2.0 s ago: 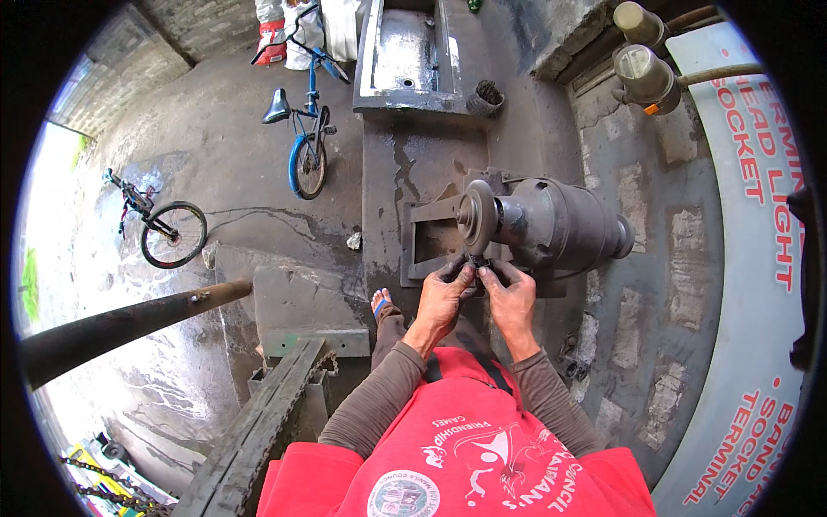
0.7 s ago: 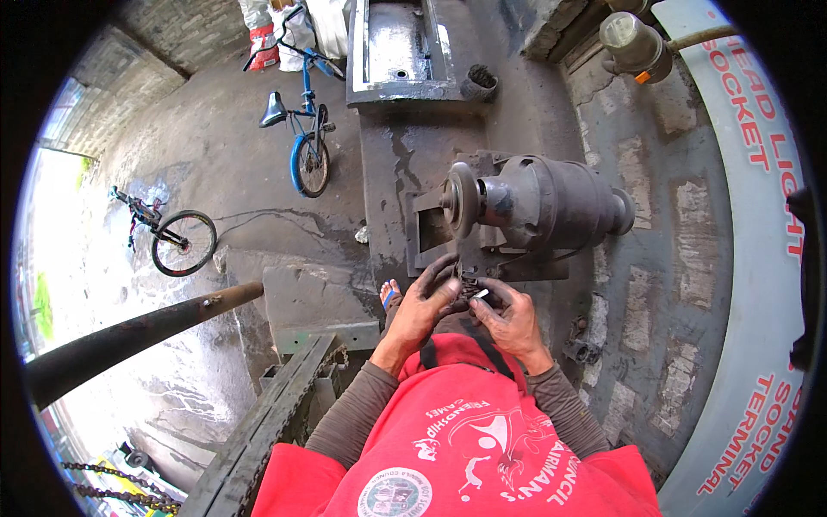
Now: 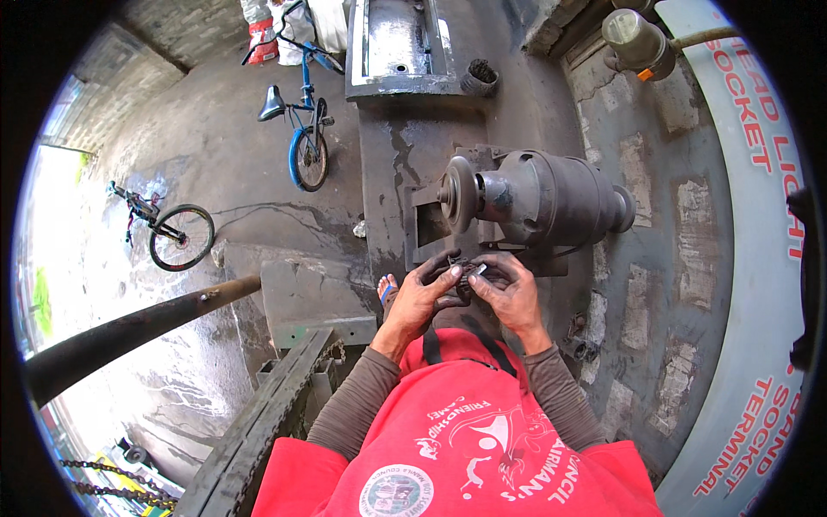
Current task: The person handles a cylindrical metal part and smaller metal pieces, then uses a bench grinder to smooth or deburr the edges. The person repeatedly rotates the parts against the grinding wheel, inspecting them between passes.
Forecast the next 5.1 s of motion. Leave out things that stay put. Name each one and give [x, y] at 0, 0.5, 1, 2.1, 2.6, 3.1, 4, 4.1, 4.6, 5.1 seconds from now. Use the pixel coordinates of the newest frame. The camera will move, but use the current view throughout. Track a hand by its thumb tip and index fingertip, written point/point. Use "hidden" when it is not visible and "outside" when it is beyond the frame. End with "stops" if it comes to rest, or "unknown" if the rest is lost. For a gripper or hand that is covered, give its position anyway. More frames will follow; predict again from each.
small round metal part: [465, 275] [461, 248] [460, 246] [453, 270] [454, 264] [452, 257] [460, 262] stops
left hand: [456, 272]/[457, 254] [461, 260]/[459, 238] [466, 251]/[465, 238] [434, 264]/[452, 256] [433, 251]/[450, 256] [441, 242]/[454, 253] [447, 259]/[456, 255] [450, 263]/[454, 251] [428, 247]/[445, 249] [432, 240]/[446, 244]
right hand: [474, 278]/[479, 262] [474, 241]/[470, 237] [475, 235]/[473, 231] [478, 273]/[474, 268] [468, 270]/[464, 267] [461, 255]/[459, 259] [473, 261]/[468, 267] [473, 260]/[468, 266] [479, 243]/[467, 252] [488, 244]/[472, 245]

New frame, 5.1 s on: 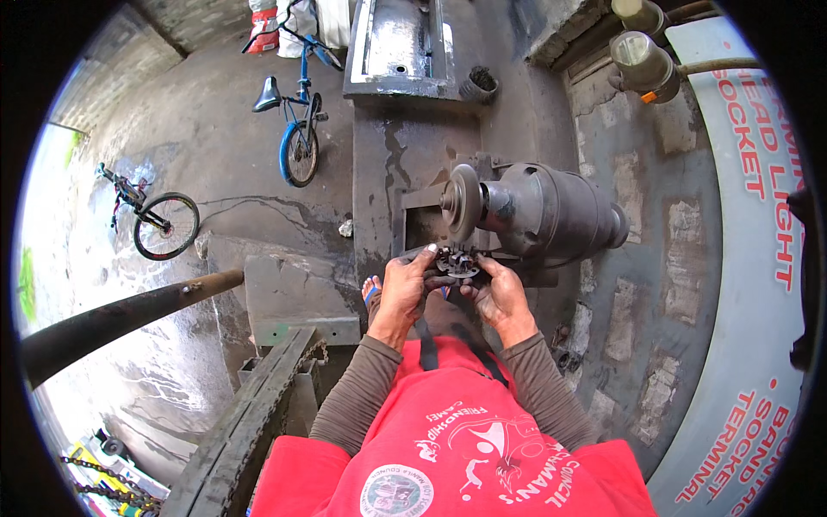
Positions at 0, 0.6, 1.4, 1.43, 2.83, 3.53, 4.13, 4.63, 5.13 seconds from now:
small round metal part: [457, 264] [467, 265] [452, 280] [452, 277] [449, 263] [452, 275] [457, 265] [465, 269] [456, 270]
left hand: [430, 245]/[442, 251] [447, 247]/[446, 245] [436, 272]/[441, 268] [436, 270]/[441, 268] [432, 261]/[450, 261] [431, 268]/[446, 265] [440, 252]/[453, 253] [457, 264]/[457, 256] [443, 267]/[452, 257]
right hand: [484, 253]/[468, 253] [488, 259]/[472, 258] [478, 273]/[464, 274] [478, 274]/[464, 274] [462, 266]/[457, 264] [465, 270]/[458, 272] [478, 252]/[463, 252] [490, 262]/[470, 259] [464, 286]/[458, 279]

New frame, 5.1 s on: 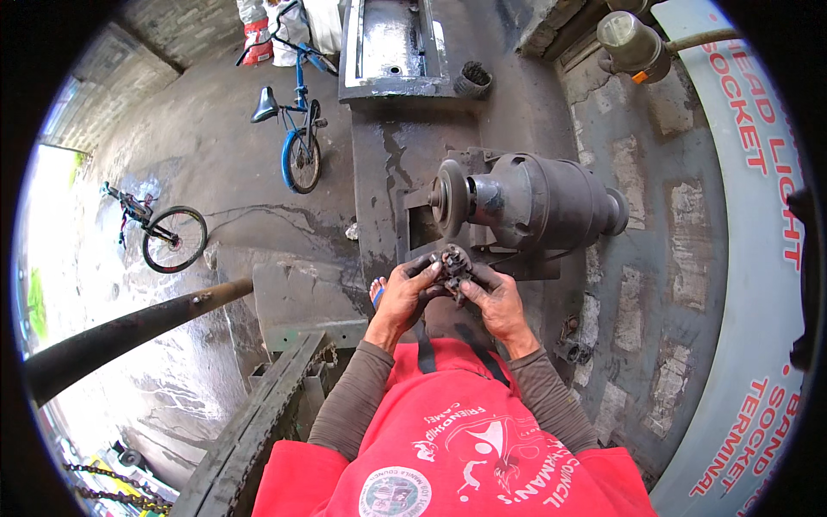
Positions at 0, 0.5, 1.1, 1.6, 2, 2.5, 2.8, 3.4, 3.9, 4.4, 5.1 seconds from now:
left hand: [438, 264]/[448, 254] [427, 246]/[443, 255] [420, 245]/[438, 248] [422, 239]/[443, 246] [433, 238]/[450, 246] [431, 259]/[445, 253] [423, 246]/[446, 251] [446, 271]/[443, 253] [434, 255]/[449, 251] [431, 247]/[444, 253] [427, 264]/[443, 266]
right hand: [460, 282]/[454, 275] [447, 252]/[445, 255] [475, 247]/[459, 254] [472, 252]/[459, 252] [482, 255]/[468, 253] [471, 277]/[459, 269] [460, 262]/[452, 256] [458, 283]/[456, 274] [463, 267]/[457, 262] [451, 256]/[447, 254] [458, 266]/[451, 266]

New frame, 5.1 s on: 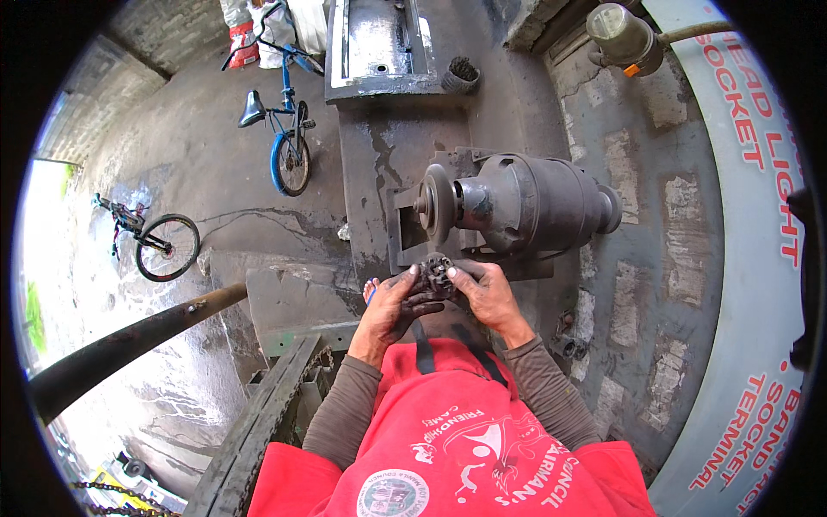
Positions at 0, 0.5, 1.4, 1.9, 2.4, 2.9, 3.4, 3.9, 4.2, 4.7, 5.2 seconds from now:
small round metal part: [438, 275] [437, 263] [437, 279] [437, 276] [431, 265] [430, 263] [430, 267] [427, 255] [437, 270] [448, 290] [443, 269]
left hand: [417, 270]/[433, 271] [409, 251]/[431, 257] [432, 282]/[427, 259] [425, 277]/[437, 261] [445, 272]/[418, 255] [442, 270]/[420, 254] [440, 278]/[425, 259] [439, 260]/[426, 258] [450, 285]/[426, 264] [424, 286]/[445, 273] [407, 277]/[434, 264]
right hand: [448, 271]/[441, 271] [460, 245]/[449, 246] [451, 285]/[448, 272] [442, 300]/[449, 277] [446, 281]/[441, 275] [448, 266]/[441, 271] [448, 272]/[434, 273] [448, 258]/[434, 257] [458, 277]/[443, 272] [458, 293]/[465, 264] [445, 292]/[449, 259]

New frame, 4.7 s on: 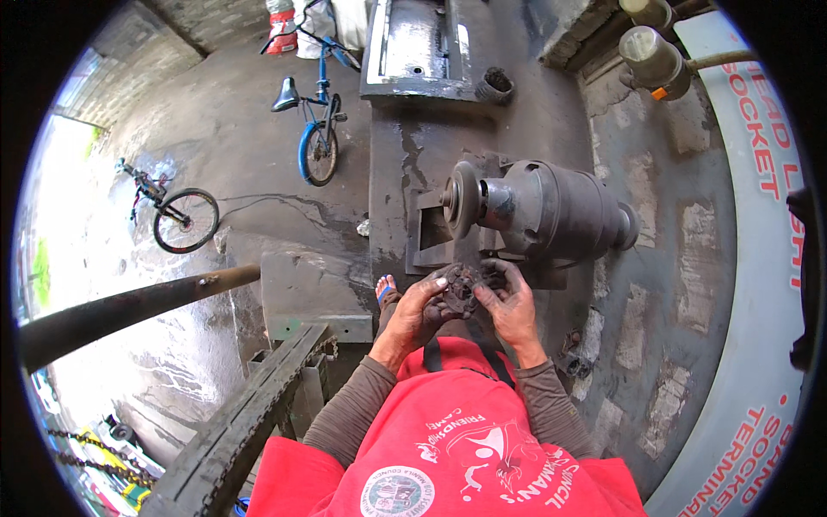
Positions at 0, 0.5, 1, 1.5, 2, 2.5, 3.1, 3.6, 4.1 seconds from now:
small round metal part: [463, 287] [460, 265] [454, 253] [462, 257] [459, 251] [469, 258] [460, 253] [464, 259] [454, 263]
left hand: [440, 279]/[462, 270] [425, 269]/[451, 260] [425, 245]/[451, 250] [434, 246]/[456, 258] [428, 243]/[455, 253] [436, 248]/[458, 258] [435, 246]/[453, 248] [436, 245]/[458, 257] [425, 247]/[451, 258]
right hand: [472, 291]/[482, 264] [459, 287]/[467, 257] [449, 267]/[465, 249] [454, 276]/[474, 259] [447, 271]/[461, 251] [449, 274]/[471, 252] [443, 264]/[470, 248] [450, 280]/[480, 256] [440, 279]/[456, 259]

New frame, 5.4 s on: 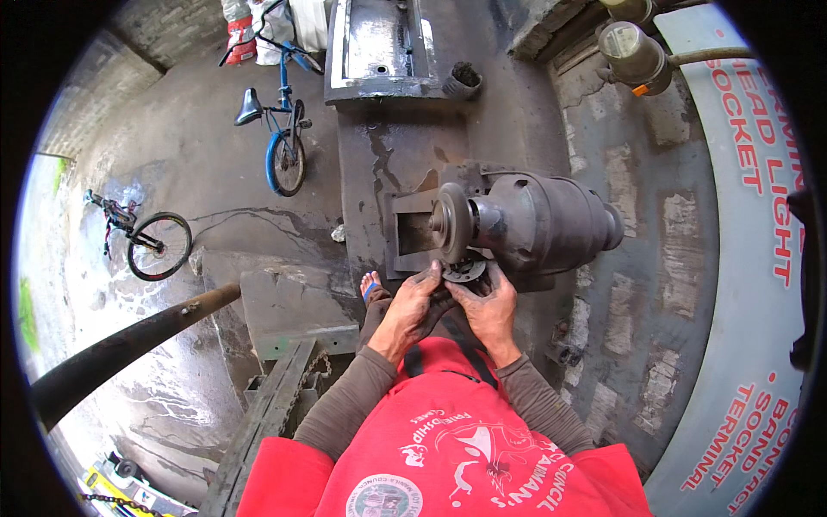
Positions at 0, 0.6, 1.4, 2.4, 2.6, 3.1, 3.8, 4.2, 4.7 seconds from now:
small round metal part: [463, 270] [450, 298] [455, 278] [457, 276] [456, 275] [461, 276] [459, 286] [456, 282] [453, 284]
left hand: [430, 267]/[455, 270] [422, 286]/[442, 285] [424, 270]/[444, 272] [429, 271]/[443, 269] [434, 269]/[446, 267] [443, 274]/[450, 270] [454, 278]/[455, 274] [448, 273]/[450, 270] [438, 266]/[439, 273]
right hand: [448, 283]/[465, 265] [442, 319]/[457, 281] [437, 285]/[456, 269] [440, 286]/[460, 271] [444, 283]/[453, 270] [455, 288]/[456, 272] [473, 290]/[465, 274] [465, 285]/[459, 276] [456, 298]/[463, 282]

